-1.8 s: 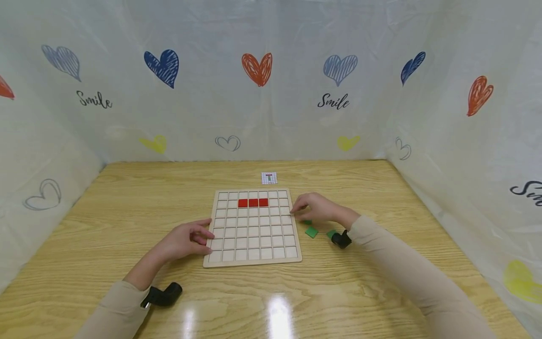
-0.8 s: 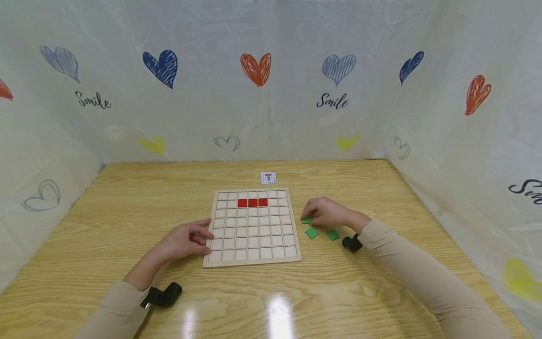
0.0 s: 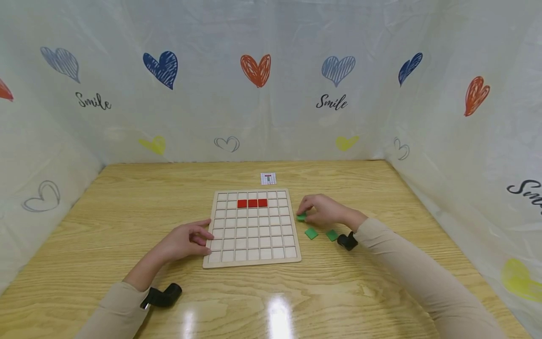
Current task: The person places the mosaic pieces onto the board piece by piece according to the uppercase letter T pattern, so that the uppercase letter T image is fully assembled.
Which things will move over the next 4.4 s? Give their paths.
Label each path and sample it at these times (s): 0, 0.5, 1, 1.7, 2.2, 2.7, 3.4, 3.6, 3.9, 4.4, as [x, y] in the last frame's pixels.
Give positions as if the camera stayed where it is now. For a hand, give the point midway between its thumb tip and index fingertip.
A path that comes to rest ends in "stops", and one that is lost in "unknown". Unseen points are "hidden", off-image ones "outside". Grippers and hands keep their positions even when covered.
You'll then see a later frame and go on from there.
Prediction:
green square mosaic tile: [302, 218] [292, 216] [284, 214] [270, 212] [262, 211] [255, 212] stops
right hand: [298, 220] [289, 217] [281, 216] [265, 214] [256, 214] [249, 214] [248, 214] [248, 214] [249, 214] [255, 214]

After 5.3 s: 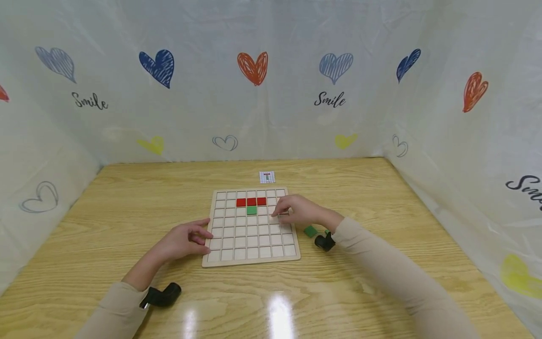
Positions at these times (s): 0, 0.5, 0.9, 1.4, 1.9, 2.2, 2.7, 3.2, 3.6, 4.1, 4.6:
green square mosaic tile: [311, 231] [311, 231] [311, 231] [311, 231] [310, 232] [311, 233] [307, 228] [298, 224] [291, 222] [284, 221] [275, 220]
right hand: [273, 221] [286, 226] [295, 227] [301, 230] [307, 235] [309, 236] [304, 231] [295, 227] [288, 226] [280, 224] [272, 223]

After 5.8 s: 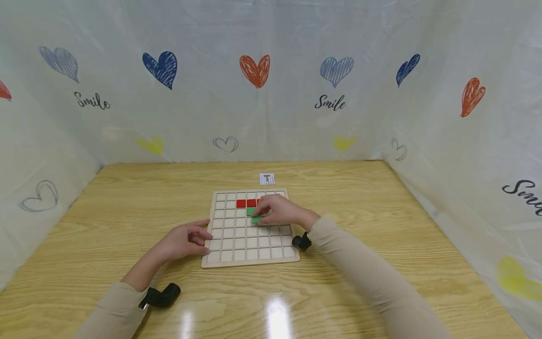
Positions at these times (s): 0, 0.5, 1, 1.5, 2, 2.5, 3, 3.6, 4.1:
right hand: [252, 222] [246, 224] [246, 226] [248, 224] [258, 224] [268, 227] [281, 230] [295, 233] [308, 237]

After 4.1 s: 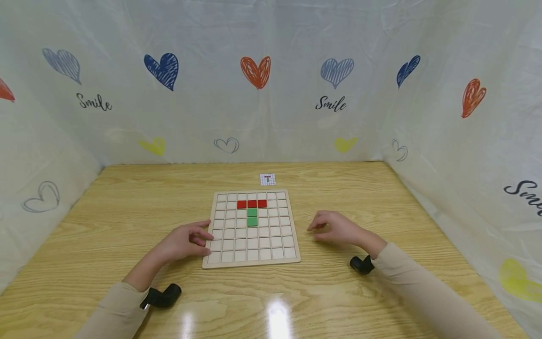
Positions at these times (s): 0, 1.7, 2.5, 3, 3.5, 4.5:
green square mosaic tile: hidden [333, 234] [319, 229] [310, 224] [300, 222] [278, 223]
right hand: [309, 237] [330, 240] [316, 233] [306, 228] [297, 226] [273, 227]

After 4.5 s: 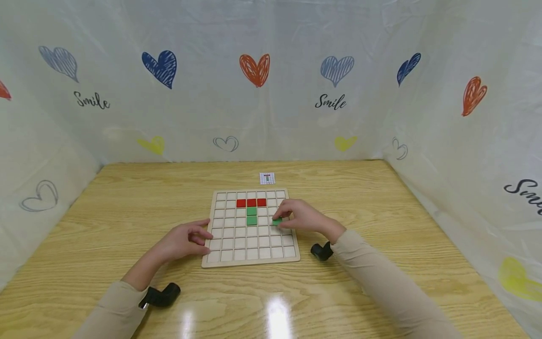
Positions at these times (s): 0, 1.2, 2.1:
green square mosaic tile: [277, 222] [254, 228] [250, 232]
right hand: [273, 226] [248, 233] [246, 236]

